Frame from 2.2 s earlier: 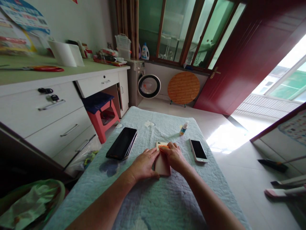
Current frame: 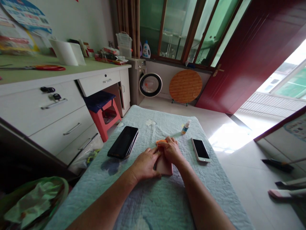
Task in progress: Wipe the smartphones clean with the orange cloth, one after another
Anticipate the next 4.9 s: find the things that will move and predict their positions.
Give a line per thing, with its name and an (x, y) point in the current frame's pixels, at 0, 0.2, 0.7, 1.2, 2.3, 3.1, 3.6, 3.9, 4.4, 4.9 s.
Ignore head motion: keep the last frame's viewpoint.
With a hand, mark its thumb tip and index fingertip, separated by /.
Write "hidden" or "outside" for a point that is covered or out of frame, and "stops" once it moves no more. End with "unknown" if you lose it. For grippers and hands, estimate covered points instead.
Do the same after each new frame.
orange cloth: (161, 142) (161, 144) (159, 144) (164, 141) (163, 141) (169, 144) (167, 143) (162, 144) (166, 142) (171, 144)
left hand: (161, 177)/(165, 152) (161, 177)/(164, 154) (161, 177)/(164, 154) (161, 176)/(161, 160) (161, 176)/(161, 160) (161, 177)/(161, 160) (161, 177)/(161, 160) (161, 176)/(163, 157) (161, 176)/(161, 159) (161, 177)/(161, 160)
right hand: (160, 145)/(157, 144) (160, 146)/(156, 147) (159, 146)/(154, 145) (165, 144)/(160, 144) (162, 144)/(158, 143) (169, 147)/(167, 149) (166, 145)/(163, 145) (161, 147)/(159, 148) (165, 144)/(163, 145) (172, 145)/(168, 148)

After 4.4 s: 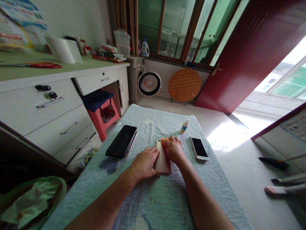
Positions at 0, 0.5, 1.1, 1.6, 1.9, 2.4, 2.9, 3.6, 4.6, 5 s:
orange cloth: (164, 141) (170, 142) (167, 141) (159, 141) (161, 149) (160, 163) (166, 146) (169, 144) (167, 146) (162, 154)
left hand: (159, 175)/(160, 158) (160, 176)/(159, 159) (159, 175)/(159, 158) (160, 174)/(160, 154) (158, 175)/(160, 141) (158, 175)/(161, 143) (158, 175)/(160, 144) (158, 175)/(161, 150) stops
right hand: (164, 143)/(161, 144) (171, 144)/(167, 147) (167, 143)/(165, 145) (159, 144)/(155, 143) (162, 153)/(157, 155) (158, 168)/(155, 169) (165, 150)/(160, 148) (168, 146)/(165, 146) (167, 148)/(163, 147) (163, 158)/(156, 157)

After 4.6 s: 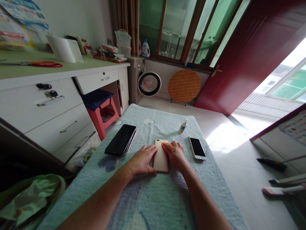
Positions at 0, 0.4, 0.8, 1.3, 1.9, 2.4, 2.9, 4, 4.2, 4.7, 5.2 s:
orange cloth: (166, 146) (161, 153) (161, 166) (158, 152) (156, 161) (166, 144) (163, 156) (162, 154) (156, 160) (160, 164) (164, 151)
right hand: (165, 147)/(162, 146) (161, 157)/(155, 156) (163, 170)/(156, 173) (154, 159)/(151, 155) (155, 169)/(149, 169) (164, 146)/(162, 146) (165, 159)/(158, 158) (161, 155)/(159, 156) (156, 162)/(155, 166) (164, 165)/(159, 165) (164, 152)/(162, 153)

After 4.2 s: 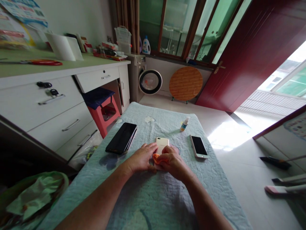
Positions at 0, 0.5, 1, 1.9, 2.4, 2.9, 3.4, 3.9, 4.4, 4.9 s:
orange cloth: (157, 158) (161, 162) (165, 149) (168, 166) (158, 164) (168, 166) (167, 142) (170, 153) (170, 161) (166, 137)
right hand: (157, 160)/(156, 164) (165, 164)/(160, 163) (165, 151)/(163, 152) (172, 168)/(168, 170) (159, 167)/(157, 171) (168, 166)/(169, 169) (169, 143)/(167, 145) (170, 154)/(166, 154) (171, 162)/(167, 161) (167, 138)/(165, 139)

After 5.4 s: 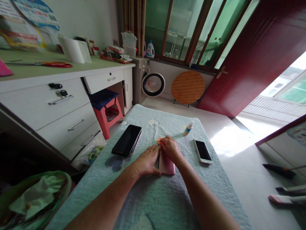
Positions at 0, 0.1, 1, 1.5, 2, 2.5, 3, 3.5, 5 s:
orange cloth: (160, 141) (160, 144) (167, 141) (159, 162) (168, 169) (173, 145) (174, 145) (175, 149) (175, 151)
right hand: (162, 143)/(159, 144) (162, 147)/(159, 148) (169, 142)/(167, 144) (162, 167)/(159, 169) (170, 172)/(166, 173) (175, 146)/(173, 145) (175, 146)/(172, 149) (176, 150)/(172, 152) (177, 151)/(174, 157)

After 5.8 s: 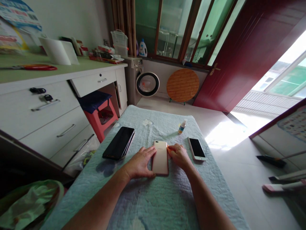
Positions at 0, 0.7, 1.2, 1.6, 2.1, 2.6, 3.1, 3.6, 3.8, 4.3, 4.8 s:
orange cloth: (169, 149) (171, 165) (172, 176) (169, 169) (168, 147) (167, 153) (171, 174) (166, 159) (167, 148) (163, 141) (155, 140)
right hand: (171, 151)/(167, 154) (172, 167)/(172, 174) (174, 178)/(173, 185) (169, 169)/(167, 170) (168, 147)/(167, 149) (168, 153)/(167, 155) (170, 174)/(168, 175) (167, 159)/(166, 160) (168, 148)/(167, 150) (165, 139)/(163, 141) (154, 140)/(154, 141)

